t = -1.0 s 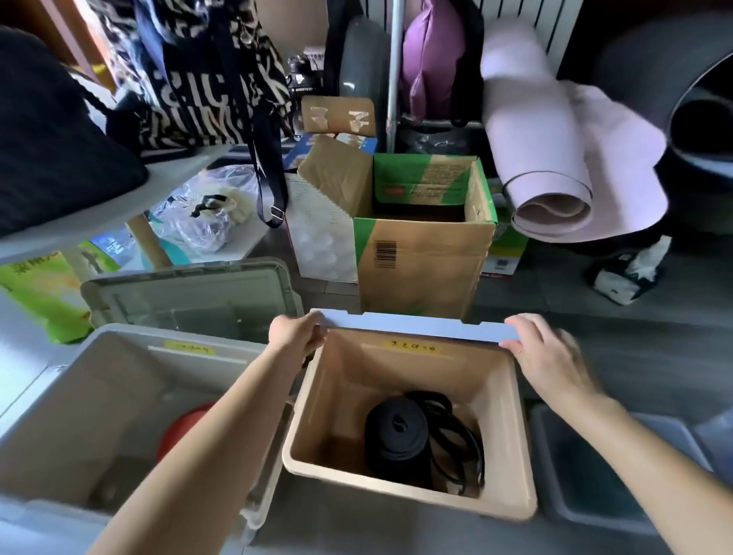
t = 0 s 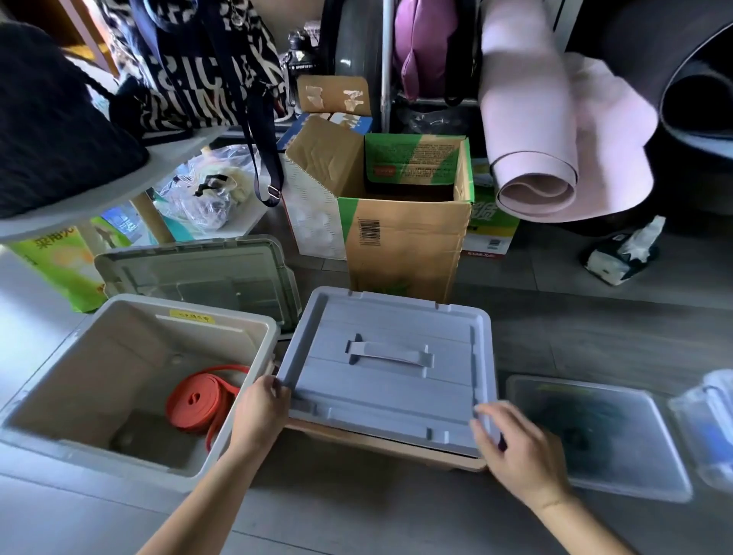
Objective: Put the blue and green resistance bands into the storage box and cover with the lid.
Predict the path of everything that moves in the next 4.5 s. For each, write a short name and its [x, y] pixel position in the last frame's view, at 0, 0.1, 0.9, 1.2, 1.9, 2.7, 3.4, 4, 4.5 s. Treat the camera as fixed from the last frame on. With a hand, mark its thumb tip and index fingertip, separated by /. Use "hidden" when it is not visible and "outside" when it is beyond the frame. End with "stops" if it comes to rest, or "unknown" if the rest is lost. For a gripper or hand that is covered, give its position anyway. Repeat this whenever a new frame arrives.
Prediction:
blue-gray box lid with handle: [389, 364] [390, 368] [412, 381] [413, 383] [413, 381] [414, 376] [425, 373] stops
green box lid with white handle: [200, 280] [200, 280] [200, 280] [200, 280] [200, 280] [200, 280] [200, 280] [204, 275] [183, 263]
left hand: [279, 388]/[285, 396] [279, 392]/[285, 391] [324, 363]/[305, 341] [326, 359]/[314, 339] [322, 360]/[310, 382] [329, 363]/[316, 365] [204, 330]/[191, 309] [195, 250]/[201, 229] [163, 241]/[181, 224]
right hand: [477, 415]/[478, 412] [493, 393]/[506, 381] [502, 379]/[520, 352] [503, 372]/[525, 358] [510, 375]/[521, 399] [470, 359]/[487, 333] [313, 319]/[319, 294] [259, 313]/[277, 294] [272, 291]/[298, 285]

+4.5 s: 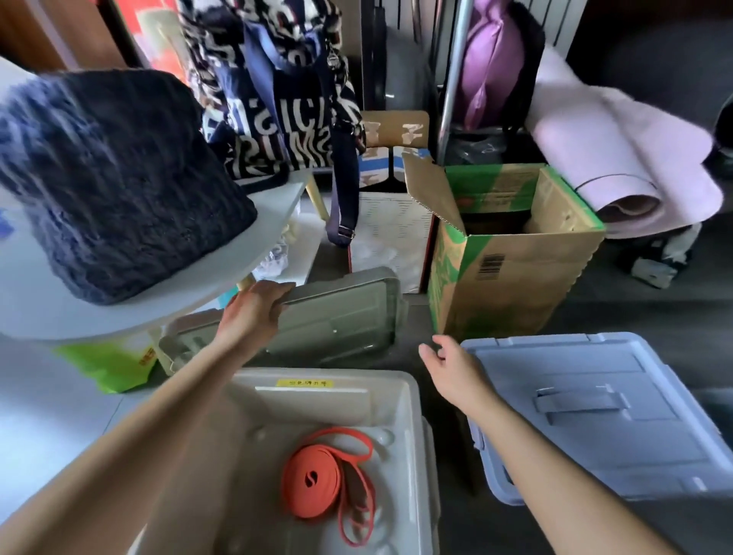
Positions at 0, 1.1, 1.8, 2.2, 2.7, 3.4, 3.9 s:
green box lid with white handle: [292, 323] [306, 438] [298, 475] [310, 446] [294, 446] [303, 433] [304, 428]
left hand: [277, 302]/[290, 280] [175, 481]/[149, 505] [142, 545]/outside [174, 466]/[165, 507] [164, 456]/[162, 481] [176, 449]/[152, 484] [162, 482]/[170, 493]
right hand: [421, 343]/[433, 332] [411, 458]/[435, 456] [404, 486]/[440, 477] [410, 448]/[447, 411] [395, 452]/[419, 447] [411, 424]/[428, 405] [419, 449]/[420, 441]

